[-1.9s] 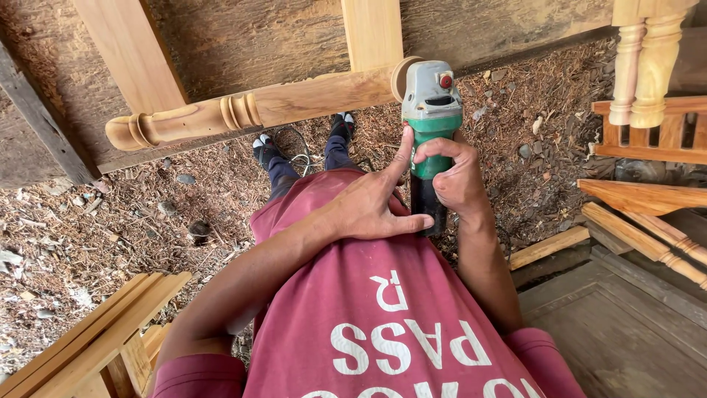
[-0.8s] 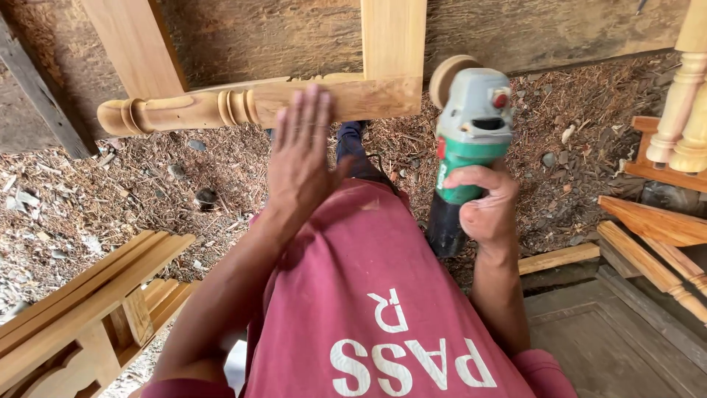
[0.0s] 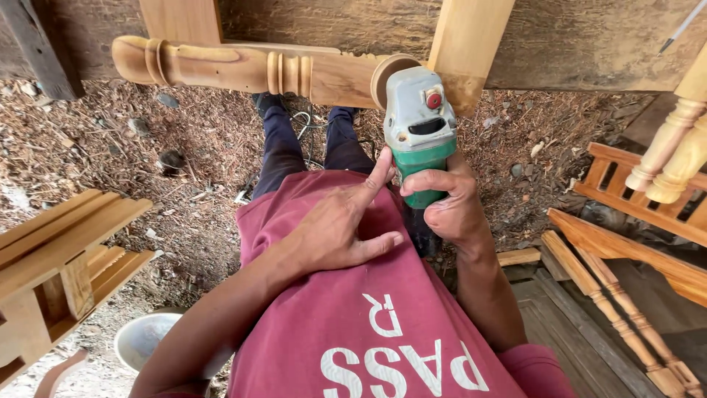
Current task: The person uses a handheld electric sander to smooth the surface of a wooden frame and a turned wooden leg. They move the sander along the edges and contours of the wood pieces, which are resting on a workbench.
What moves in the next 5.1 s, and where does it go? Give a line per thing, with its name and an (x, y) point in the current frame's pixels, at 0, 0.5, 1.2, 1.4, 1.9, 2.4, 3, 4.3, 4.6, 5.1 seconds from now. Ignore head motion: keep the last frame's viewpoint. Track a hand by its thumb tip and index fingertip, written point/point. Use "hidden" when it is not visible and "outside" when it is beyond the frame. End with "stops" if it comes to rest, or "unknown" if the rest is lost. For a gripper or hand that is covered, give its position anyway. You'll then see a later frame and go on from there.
green and grey electric sander: (421, 153) (453, 155) (486, 151) (494, 151) (512, 157) (436, 153) (440, 157) (496, 163) (518, 169) (547, 167)
left hand: (394, 242)/(385, 154) (417, 238)/(419, 153) (453, 232)/(459, 145) (461, 231)/(468, 145) (480, 234)/(491, 146) (413, 248)/(403, 152) (414, 248)/(408, 154) (466, 243)/(469, 155) (472, 203)/(473, 130) (471, 153)/(499, 75)
right hand: (413, 190)/(403, 196) (434, 191)/(430, 193) (457, 190)/(460, 189) (461, 190)/(468, 189) (475, 196)/(484, 190) (445, 205)/(416, 194) (447, 208)/(419, 198) (489, 213)/(469, 199) (507, 203)/(494, 198) (543, 212)/(531, 196)

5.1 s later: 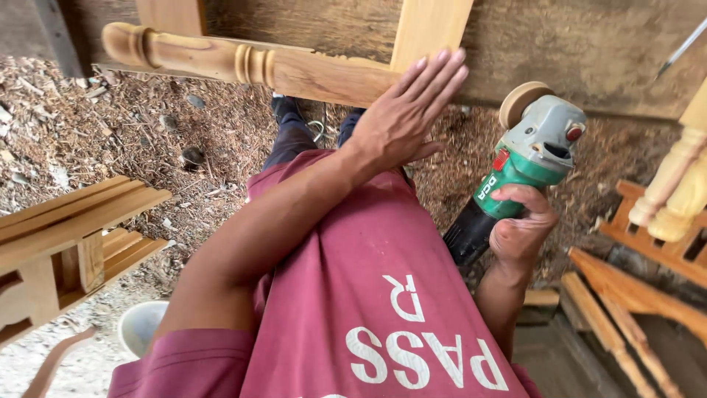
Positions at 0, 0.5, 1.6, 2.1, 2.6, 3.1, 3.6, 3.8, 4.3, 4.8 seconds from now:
green and grey electric sander: (517, 171) (538, 174) (512, 217) (506, 226) (525, 209) (500, 202) (442, 192) (376, 176) (230, 148) (205, 148)
wooden frame with turned legs: (276, 60) (276, 60) outside outside outside (142, 87) (192, 100) (233, 80) (251, 44) (251, 44)
left hand: (440, 152)/(462, 71) (287, 133)/(236, 77) outside unknown
right hand: (512, 219)/(498, 200) (521, 225)/(507, 195) (498, 250)/(494, 230) (491, 254)/(487, 238) (513, 239)/(506, 221) (497, 238)/(483, 220) (442, 228)/(421, 215) (389, 211)/(359, 206) (259, 182)/(209, 179) (250, 179)/(202, 174)

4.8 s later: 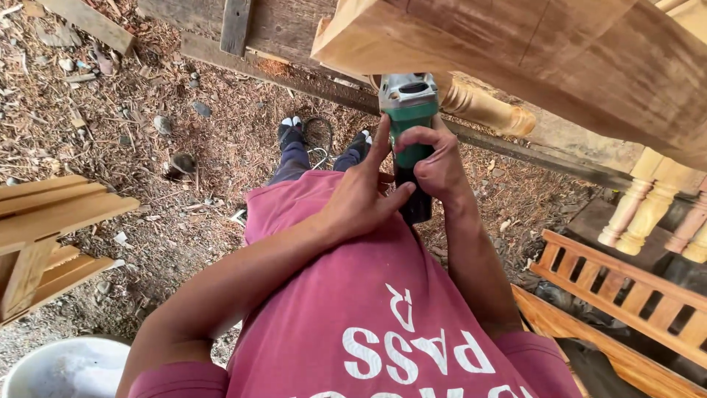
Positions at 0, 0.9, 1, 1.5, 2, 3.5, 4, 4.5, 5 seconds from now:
green and grey electric sander: (411, 130) (441, 137) (446, 137) (448, 135) (418, 121) (427, 129) (434, 131) (405, 127) (403, 133)
left hand: (409, 190)/(381, 119) (437, 197)/(422, 123) (440, 199)/(428, 124) (442, 195)/(430, 119) (426, 177)/(394, 99) (436, 191)/(410, 114) (437, 195)/(414, 118) (417, 193)/(381, 113) (414, 200)/(380, 121)
right hand: (420, 165)/(394, 153) (444, 180)/(423, 159) (447, 183)/(427, 161) (443, 177)/(429, 156) (426, 156)/(401, 134) (436, 169)/(411, 148) (435, 173)/(416, 153) (418, 166)/(392, 150) (416, 167)/(389, 155)

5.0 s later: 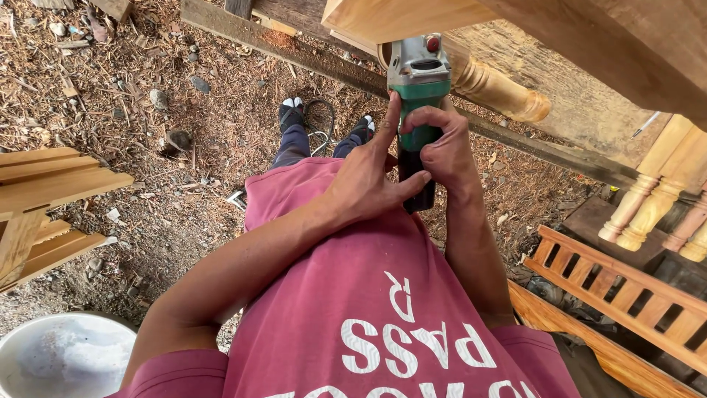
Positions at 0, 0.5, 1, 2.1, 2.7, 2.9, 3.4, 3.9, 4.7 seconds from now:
green and grey electric sander: (419, 108) (432, 114) (421, 102) (448, 120) (470, 133) (474, 137) (435, 111) (442, 116) (473, 131)
left hand: (427, 180)/(395, 94) (439, 187)/(413, 102) (432, 173)/(398, 86) (452, 191)/(428, 106) (462, 204)/(453, 120) (462, 206)/(461, 124) (439, 189)/(417, 101) (440, 193)/(423, 107) (460, 203)/(457, 119)
right hand: (429, 146)/(403, 132) (439, 158)/(415, 141) (432, 142)/(403, 123) (450, 166)/(427, 141) (461, 177)/(448, 152) (459, 181)/(451, 160) (430, 150)/(415, 139) (442, 158)/(424, 142) (460, 176)/(450, 156)

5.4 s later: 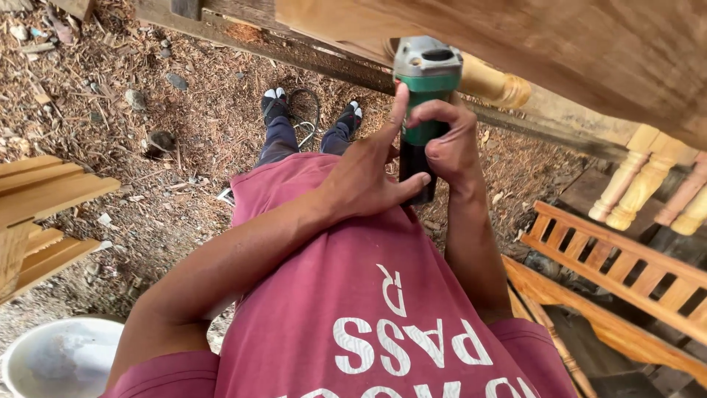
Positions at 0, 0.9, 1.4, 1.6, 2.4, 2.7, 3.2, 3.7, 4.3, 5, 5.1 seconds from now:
green and grey electric sander: (425, 102) (406, 93) (431, 106) (441, 108) (475, 125) (498, 144) (575, 215) (693, 394) (538, 279) (549, 249) (526, 249)
wooden frame with turned legs: (519, 39) (519, 39) (519, 39) (519, 39) (519, 39) (519, 39) (519, 39) (519, 39) (657, 73) outside outside
left hand: (425, 180)/(402, 85) (421, 172)/(385, 79) (433, 184)/(410, 93) (438, 187)/(419, 97) (464, 195)/(458, 107) (466, 186)/(464, 121) (415, 106)/(396, 31) (382, 126)/(299, 43) (421, 25)/outside (425, 24)/outside (425, 24)/outside
right hand: (400, 137)/(405, 128) (416, 133)/(390, 116) (422, 140)/(415, 131) (429, 145)/(423, 135) (455, 162)/(449, 145) (482, 177)/(482, 160) (558, 253)/(566, 218) outside outside/(518, 353) (626, 393)/(545, 313) outside/(528, 318)

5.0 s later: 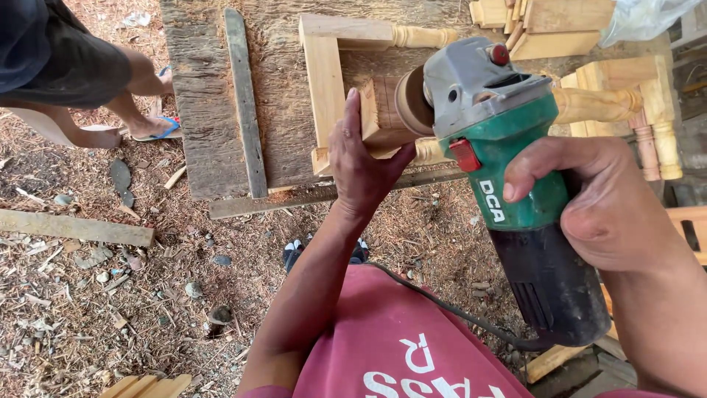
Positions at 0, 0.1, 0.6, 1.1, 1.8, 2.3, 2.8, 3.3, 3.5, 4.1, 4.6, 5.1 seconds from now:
green and grey electric sander: (508, 177) (500, 180) (498, 183) (500, 179) (527, 184) (558, 185) (590, 176) (612, 159) (601, 158) (546, 162) (490, 165) (506, 159)
wooden frame with turned legs: (392, 114) (382, 115) (381, 116) (382, 114) (399, 109) (427, 109) (456, 109) (472, 109) (465, 107) (412, 108) (379, 117) (385, 113)
right hand: (571, 209)/(521, 195) (570, 216)/(515, 198) (561, 213)/(514, 201) (559, 211)/(515, 200) (604, 233)/(537, 197) (632, 235)/(562, 196) (665, 211)/(588, 188) (656, 163)/(613, 155) (656, 184)/(601, 157) (626, 208)/(545, 165) (566, 205)/(492, 177) (581, 208)/(509, 172)

